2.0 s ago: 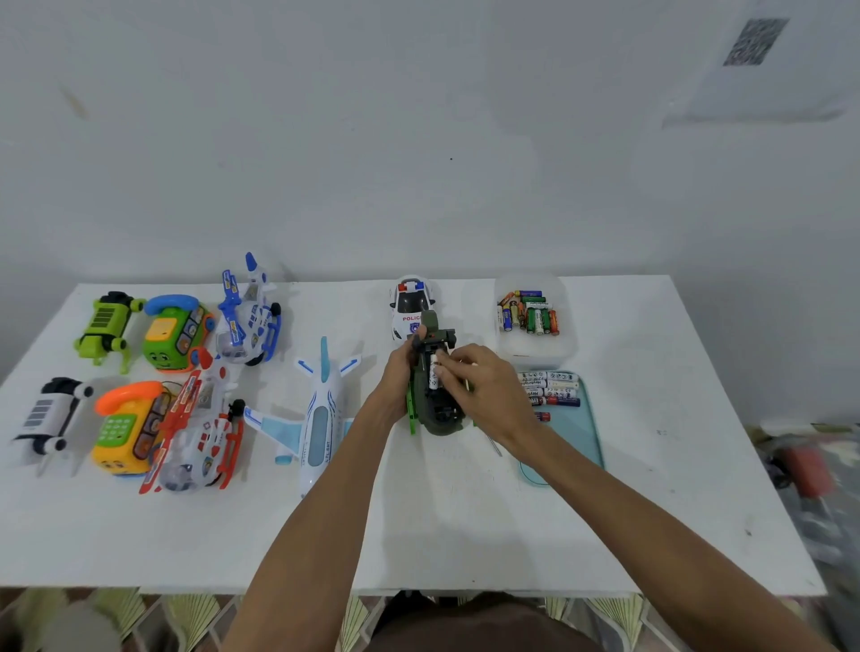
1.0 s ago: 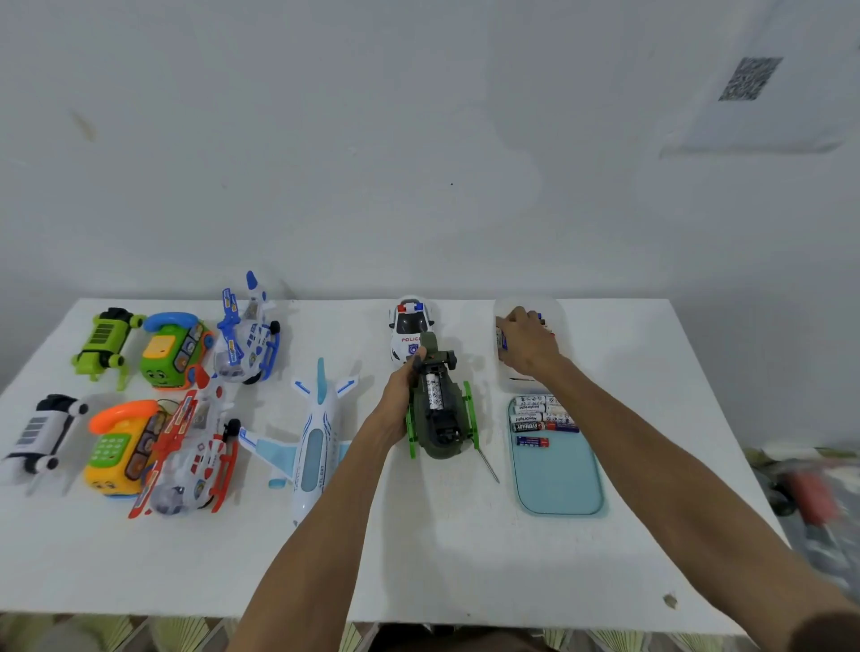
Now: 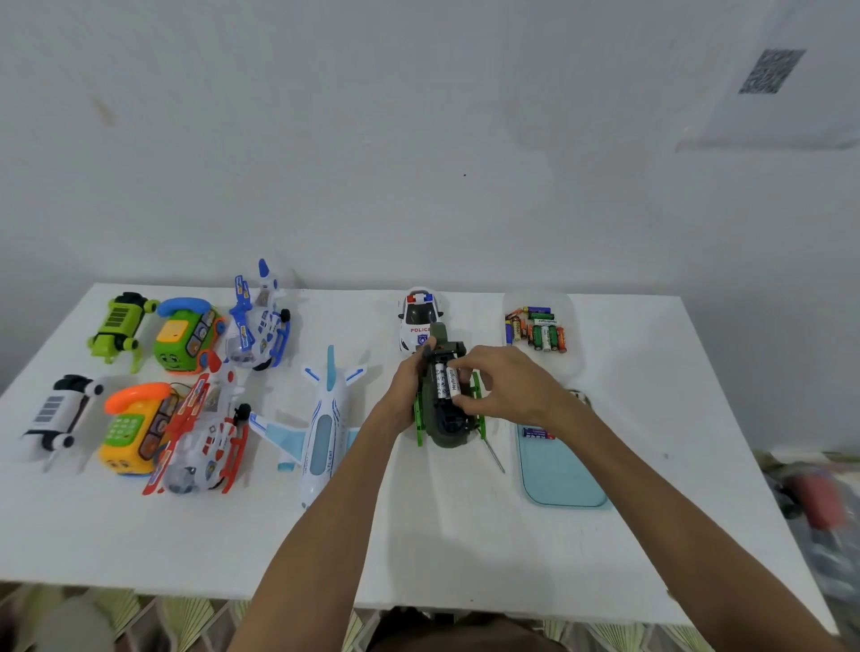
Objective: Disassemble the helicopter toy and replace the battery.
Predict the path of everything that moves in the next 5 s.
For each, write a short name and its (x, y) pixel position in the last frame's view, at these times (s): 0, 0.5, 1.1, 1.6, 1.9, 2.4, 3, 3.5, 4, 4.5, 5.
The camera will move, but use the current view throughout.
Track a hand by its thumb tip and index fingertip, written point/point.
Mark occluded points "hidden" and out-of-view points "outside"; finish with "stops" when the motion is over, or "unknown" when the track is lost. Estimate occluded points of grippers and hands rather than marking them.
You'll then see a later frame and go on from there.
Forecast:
red-handled screwdriver: (488, 445) (488, 445) (488, 445) (488, 445) (488, 445) (488, 445) (488, 445) (488, 445) (488, 445) (488, 445) (496, 401)
left hand: (436, 343)/(459, 358) (436, 342)/(458, 359) (436, 342)/(458, 357) (438, 341)/(462, 359) (436, 343)/(459, 359) (437, 344)/(457, 361) (441, 346)/(459, 363) (420, 333)/(458, 354) (446, 357)/(457, 361) (442, 360)/(449, 367) (435, 354)/(439, 362)
right hand: (455, 396)/(446, 364) (458, 398)/(464, 382) (448, 391)/(455, 380) (458, 377)/(461, 372) (449, 366)/(466, 365) (457, 346)/(462, 362) (460, 349)/(466, 370) (455, 346)/(464, 355) (459, 353)/(452, 352) (492, 385)/(482, 378) (480, 393)/(492, 388)

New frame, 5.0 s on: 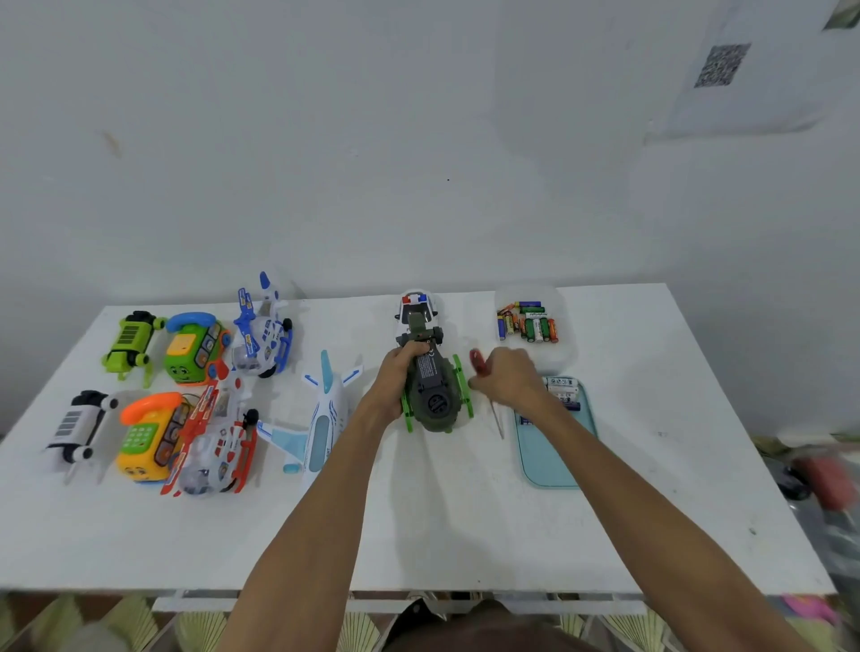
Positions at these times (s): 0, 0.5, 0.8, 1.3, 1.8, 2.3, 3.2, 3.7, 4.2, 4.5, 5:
red-handled screwdriver: (485, 382) (477, 311) (470, 324) (468, 331) (468, 328) (476, 315) (480, 326) stops
right hand: (475, 384)/(487, 379) (477, 318)/(480, 306) (467, 328)/(467, 321) (465, 336)/(464, 326) (462, 331)/(466, 325) (460, 316)/(475, 310) (468, 306)/(490, 307) (467, 330)/(484, 325) (471, 305)/(496, 305) (473, 305)/(491, 309) (466, 326)/(482, 299)

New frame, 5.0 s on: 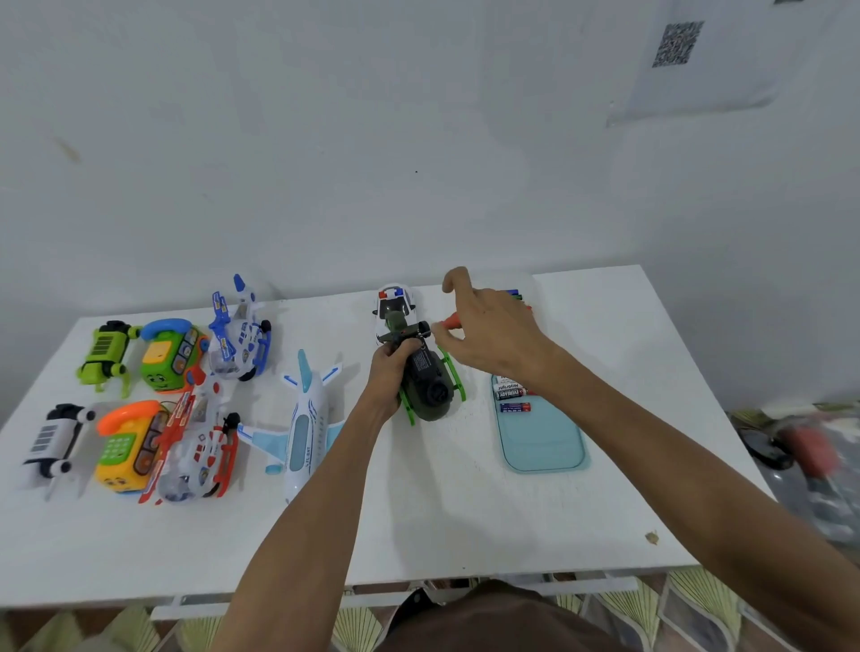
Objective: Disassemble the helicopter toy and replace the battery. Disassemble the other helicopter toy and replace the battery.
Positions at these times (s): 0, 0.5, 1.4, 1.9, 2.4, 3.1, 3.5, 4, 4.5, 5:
green toy helicopter: (423, 374) (425, 375) (407, 369) (416, 351) (423, 344) (310, 307) (320, 321) stops
red and white toy helicopter: (193, 449) (193, 449) (193, 449) (193, 449) (193, 449) (193, 449) (193, 449) (193, 449) (193, 449) (167, 459)
red-handled screwdriver: (447, 323) (449, 346) (468, 372) (470, 383) stops
left hand: (420, 344)/(424, 345) (421, 346)/(424, 347) (401, 341)/(405, 341) (411, 319)/(420, 321) (401, 306)/(401, 323) (305, 312)/(283, 284) (310, 333)/(310, 309) (293, 331)/(306, 301) (188, 370)/(203, 345) (167, 427)/(179, 403)
right hand: (436, 317)/(451, 290) (452, 338)/(472, 343) (465, 370)/(474, 363) (440, 321)/(425, 353) (417, 322)/(424, 339) (290, 275)/(293, 278) (307, 299)/(314, 298) (321, 312)/(319, 308) (235, 356)/(222, 352) (173, 431)/(189, 422)

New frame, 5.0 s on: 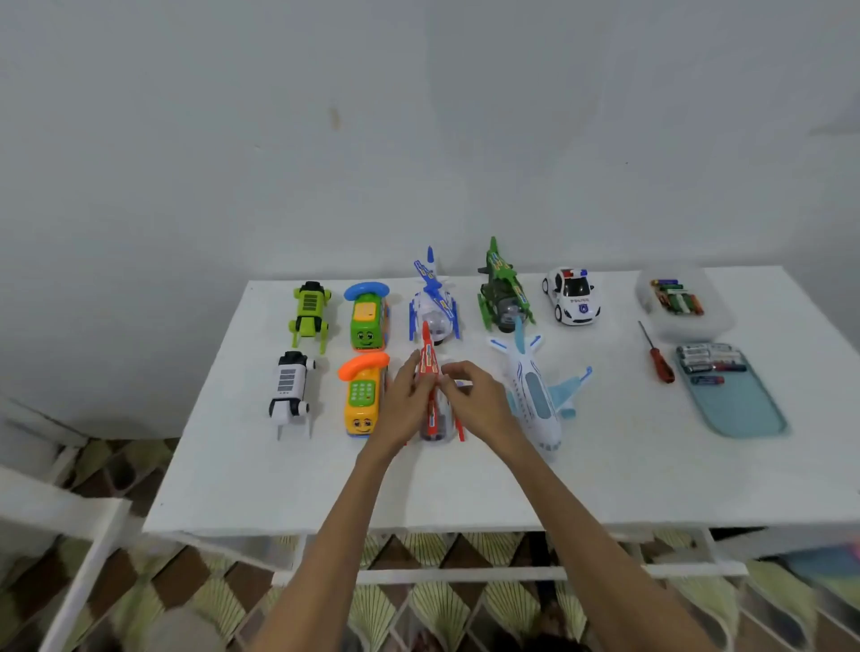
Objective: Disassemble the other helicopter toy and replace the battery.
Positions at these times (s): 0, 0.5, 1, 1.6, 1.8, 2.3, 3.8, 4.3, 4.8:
red and white toy helicopter: (435, 401) (432, 404) (534, 344) (701, 306) (691, 329) (671, 322) (672, 270) (640, 310) (649, 338)
red-handled screwdriver: (656, 354) (656, 354) (656, 354) (656, 354) (656, 354) (656, 354) (656, 354) (659, 357) (678, 308)
left hand: (428, 373)/(431, 353) (420, 384)/(429, 368) (505, 381)/(514, 323) (683, 302)/(665, 312) (674, 322)/(666, 333) (655, 320)/(684, 334) (632, 258)/(585, 267) (637, 288)/(616, 270) (646, 321)/(628, 303)
right hand: (441, 376)/(442, 370) (431, 392)/(435, 374) (578, 388)/(561, 338) (742, 284)/(720, 303) (725, 298)/(710, 324) (691, 312)/(700, 277) (693, 290)/(705, 266) (672, 346)/(675, 344) (701, 302)/(696, 303)

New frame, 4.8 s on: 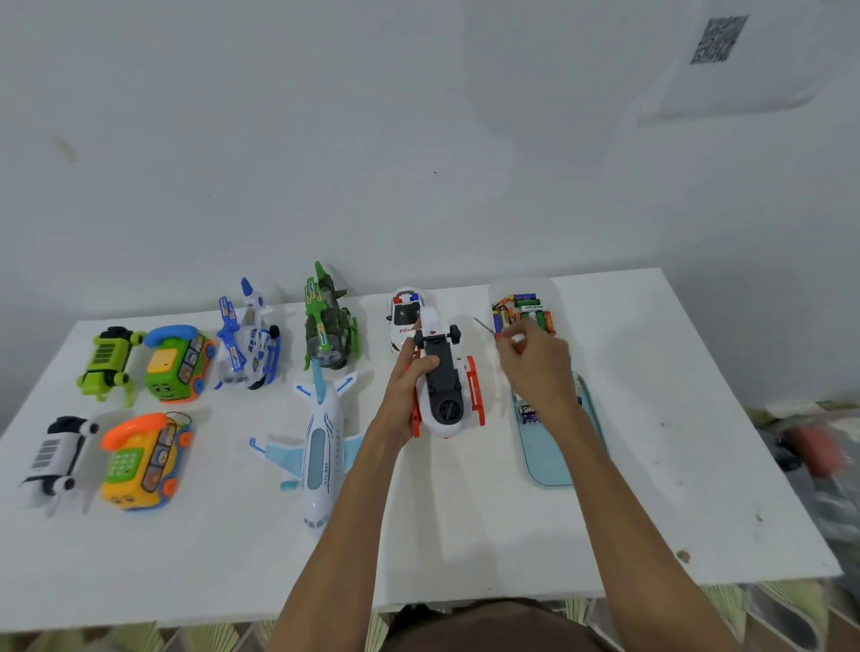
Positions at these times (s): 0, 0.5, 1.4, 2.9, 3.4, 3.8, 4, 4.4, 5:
red and white toy helicopter: (445, 383) (449, 394) (447, 400) (447, 397) (446, 395) (447, 394) (448, 395) (452, 400) (455, 401)
red-handled screwdriver: (500, 337) (502, 311) (480, 317) (484, 343) (479, 386) (489, 391) (495, 361) (465, 369) (515, 343)
green AA battery: hidden hidden hidden (448, 381) (448, 377) (450, 377) (450, 378) (450, 377) (495, 354)
left hand: (439, 364)/(437, 337) (446, 359)/(451, 366) (438, 368)/(460, 381) (439, 370)/(456, 371) (436, 365)/(457, 372) (437, 364)/(456, 371) (439, 365)/(456, 366) (441, 366)/(458, 365) (446, 371)/(460, 372)
right hand: (505, 337)/(506, 336) (526, 286)/(520, 302) (490, 281)/(493, 299) (484, 321)/(488, 329) (463, 385)/(468, 375) (476, 383)/(479, 377) (509, 337)/(501, 346) (436, 382)/(466, 384) (506, 372)/(516, 369)

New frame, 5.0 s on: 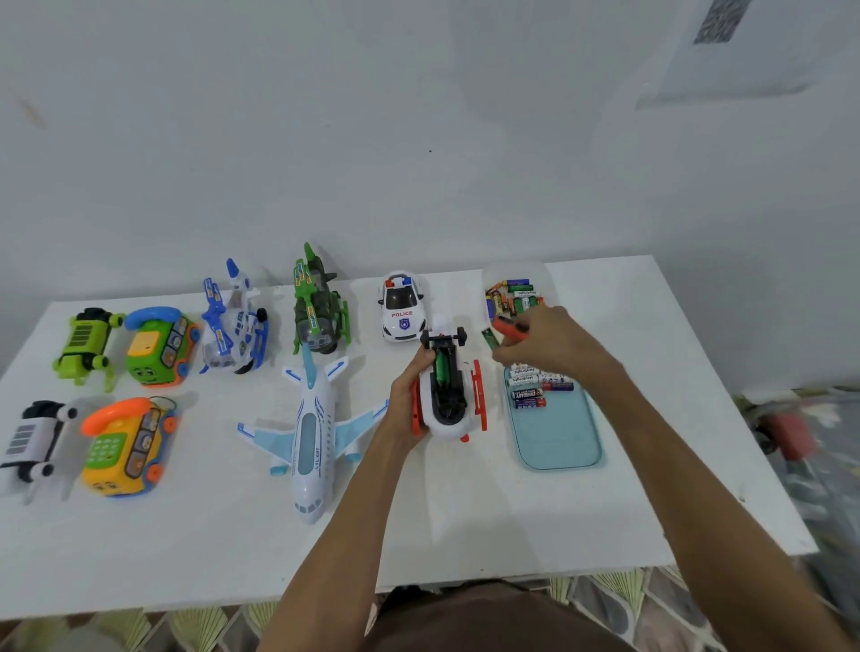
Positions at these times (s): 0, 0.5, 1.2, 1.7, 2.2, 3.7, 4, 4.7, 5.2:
red-handled screwdriver: (509, 328) (564, 375) (508, 294) (484, 312) (473, 327) (482, 338) (587, 357) (600, 402) (553, 316)
green AA battery: (490, 339) (553, 394) stops
green AA battery: (441, 367) (444, 368) (442, 361) (440, 360) (442, 362) (453, 359) (556, 383) (556, 394) (556, 394)
left hand: (440, 356)/(453, 357) (443, 359)/(461, 367) (447, 348)/(449, 343) (443, 345)/(445, 343) (447, 348)/(447, 345) (443, 345)/(451, 343) (450, 347)/(454, 349) stops
right hand: (500, 357)/(510, 354) (567, 406)/(575, 387) (504, 294)/(509, 295) (477, 310)/(483, 308) (465, 327)/(471, 319) (456, 351)/(468, 338) (560, 376)/(581, 381) (573, 385)/(574, 397) (569, 287)/(559, 317)

